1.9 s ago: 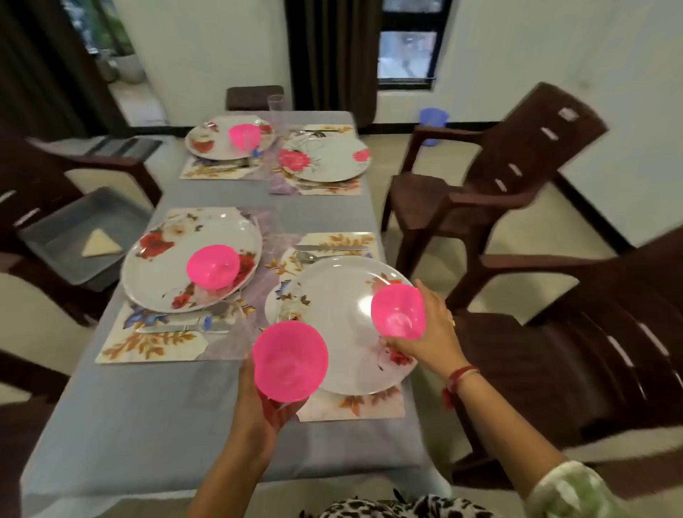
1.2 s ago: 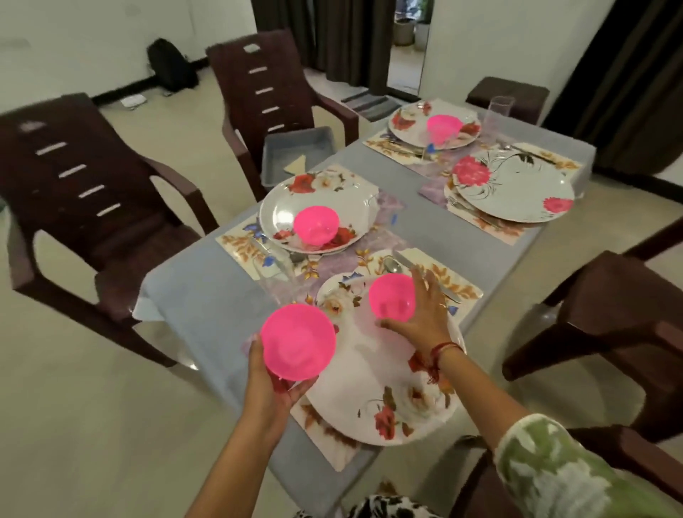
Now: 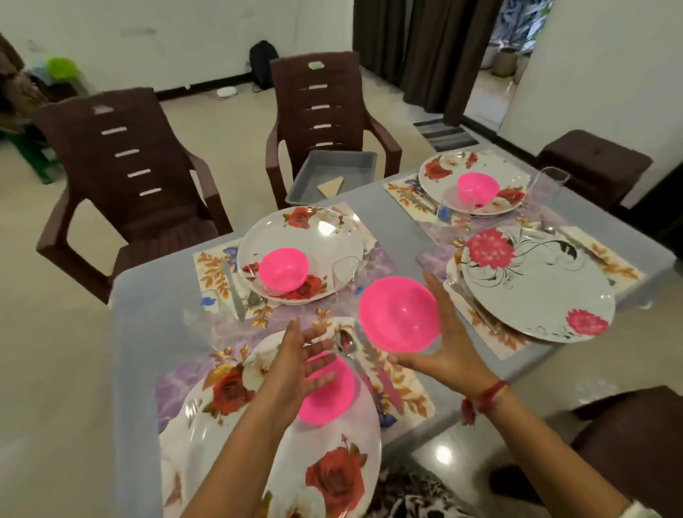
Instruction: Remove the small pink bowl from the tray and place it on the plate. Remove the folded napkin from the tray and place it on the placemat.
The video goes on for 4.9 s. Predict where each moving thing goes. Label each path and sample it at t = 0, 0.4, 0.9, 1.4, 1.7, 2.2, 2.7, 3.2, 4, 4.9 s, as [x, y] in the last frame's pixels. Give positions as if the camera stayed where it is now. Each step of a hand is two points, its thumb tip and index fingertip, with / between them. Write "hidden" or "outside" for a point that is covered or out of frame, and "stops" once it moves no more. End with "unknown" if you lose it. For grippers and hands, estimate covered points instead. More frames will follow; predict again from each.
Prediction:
small pink bowl: [400, 314] [539, 285] [554, 249] [528, 238] [533, 236] stops
left hand: [294, 315]/[327, 328] [378, 293]/[404, 306] [467, 247]/[478, 258] [474, 244]/[484, 255] [483, 236]/[487, 245] [581, 181]/[592, 191] [616, 148]/[622, 157] [603, 135]/[604, 143] [564, 118]/[564, 119] [405, 102]/[404, 103]
right hand: [387, 359]/[421, 268] [534, 308]/[569, 249] [561, 259]/[572, 218] [543, 248]/[543, 212] [563, 246]/[571, 202] [677, 182]/outside outside [645, 130]/[639, 118] [578, 98]/[568, 91] [405, 77]/[398, 74]

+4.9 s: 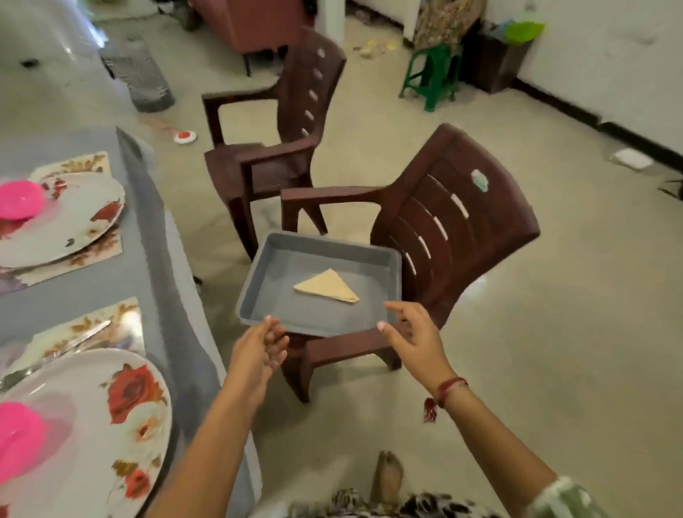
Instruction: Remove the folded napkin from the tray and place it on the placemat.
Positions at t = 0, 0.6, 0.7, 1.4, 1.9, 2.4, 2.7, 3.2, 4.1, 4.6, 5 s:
folded beige napkin: [328, 286] [328, 286] [328, 286] [321, 284] [325, 238] [257, 279] [215, 338] [21, 465] outside outside outside
left hand: [270, 318]/[282, 320] [292, 273]/[297, 275] [294, 272]/[298, 273] [301, 295]/[303, 297] [300, 263]/[305, 267] [244, 284]/[247, 276] [189, 353]/[187, 339] outside outside outside outside
right hand: [379, 322]/[382, 304] [351, 278]/[353, 270] [349, 281]/[351, 273] [335, 293]/[340, 291] [328, 244]/[329, 239] [289, 286]/[279, 285] [223, 312]/[212, 298] outside/[12, 426] outside outside outside

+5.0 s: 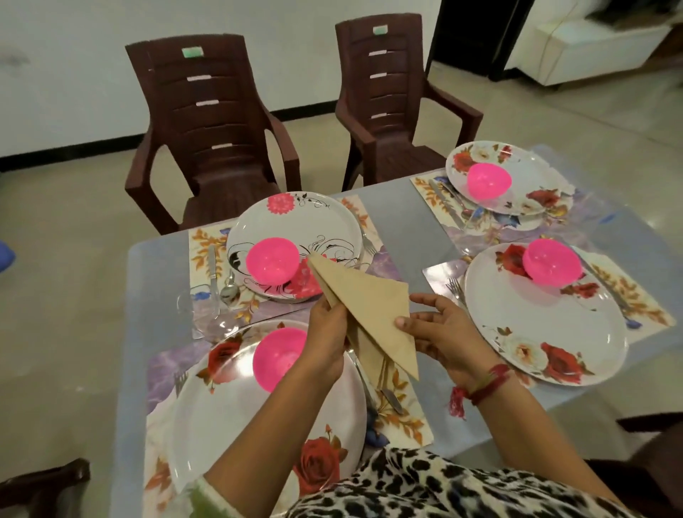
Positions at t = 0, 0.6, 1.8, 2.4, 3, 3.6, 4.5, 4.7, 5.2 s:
folded beige napkin: [376, 307] [409, 321] [407, 327] stops
folded beige napkin: [366, 352] [351, 290] [539, 266] outside outside outside [638, 251] [632, 238] [632, 238]
folded beige napkin: hidden hidden hidden hidden hidden outside [673, 271] [680, 261] outside
left hand: [357, 298]/[363, 288] [335, 279]/[337, 271] [509, 234]/[521, 237] [663, 233]/[649, 216] [675, 212]/[678, 218] outside [669, 266]/[642, 259] [672, 258]/[656, 248] outside
right hand: [397, 323]/[407, 298] [423, 342]/[417, 328] [549, 249]/[548, 242] outside outside outside [642, 241]/[625, 232] [648, 238]/[632, 223] outside

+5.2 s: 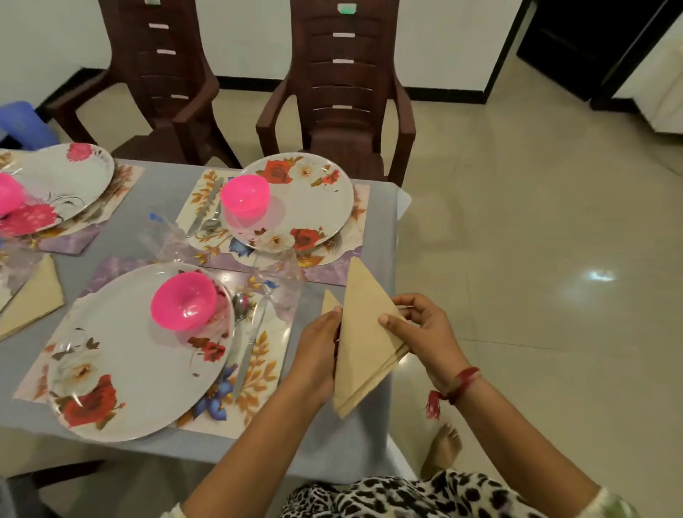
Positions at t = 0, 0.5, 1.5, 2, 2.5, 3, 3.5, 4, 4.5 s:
folded beige napkin: [366, 333] [526, 266] [425, 97] [334, 104] [264, 124] [213, 109] [169, 129] [143, 209] [133, 202]
folded beige napkin: hidden hidden [413, 122] [355, 135] [307, 139] [251, 133] [210, 132] [170, 176] [151, 170]
left hand: [344, 310]/[365, 318] [504, 248]/[513, 253] [403, 108]/[399, 106] [329, 115]/[331, 109] [274, 126]/[274, 128] [213, 120]/[211, 127] [176, 119]/[180, 128] [153, 169]/[156, 170] [136, 165]/[132, 162]
right hand: [380, 317]/[386, 304] [546, 241]/[544, 242] [431, 80]/[427, 82] [332, 91]/[324, 91] [262, 113]/[251, 126] [199, 98]/[193, 124] [165, 125]/[161, 137] [138, 212]/[131, 220] [95, 173]/[65, 181]

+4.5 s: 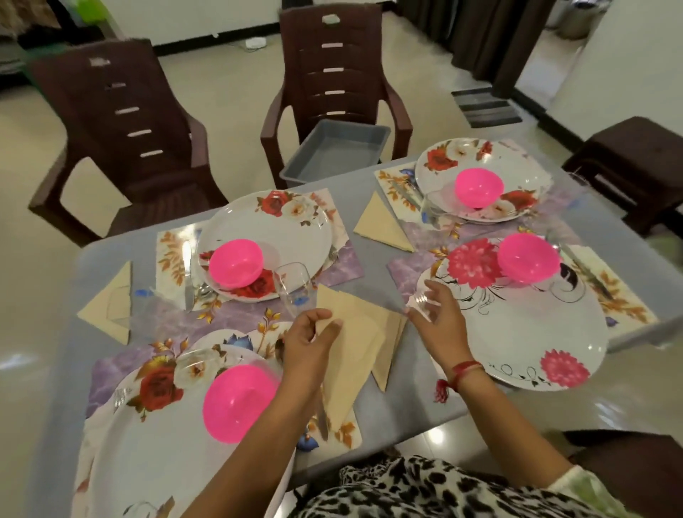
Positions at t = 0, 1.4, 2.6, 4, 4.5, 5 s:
folded beige napkin: [349, 347] [647, 243] [611, 242] stops
left hand: [338, 323]/[332, 317] [619, 229]/[610, 220] [618, 217]/[601, 214] outside outside outside
right hand: [406, 307]/[421, 282] [666, 238]/[666, 233] [642, 211]/[642, 213] outside outside outside

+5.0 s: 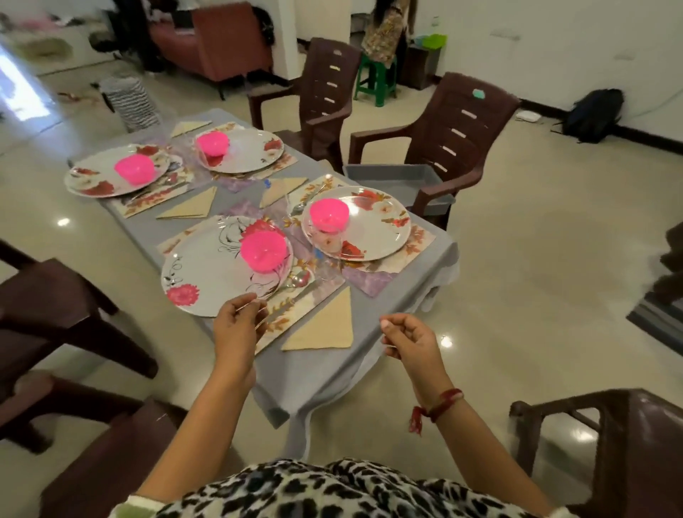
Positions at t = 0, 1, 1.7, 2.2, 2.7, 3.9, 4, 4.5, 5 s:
floral placemat: [286, 310] [286, 310] [267, 315] [262, 305] [248, 299] [209, 276] stops
left hand: [255, 302]/[255, 295] [187, 238]/[189, 234] [180, 230]/[182, 231] [184, 230]/[181, 227] [184, 228]/[186, 233] [184, 220]/[183, 209] [195, 219]/[195, 208] [201, 218]/[202, 208] [190, 225]/[194, 224]
right hand: [383, 323]/[380, 322] [313, 299]/[314, 296] [275, 318]/[286, 318] [286, 321]/[295, 317] [288, 320]/[300, 318] [322, 323]/[345, 335] [323, 325]/[344, 333] [335, 327]/[343, 337] [276, 295]/[280, 298]

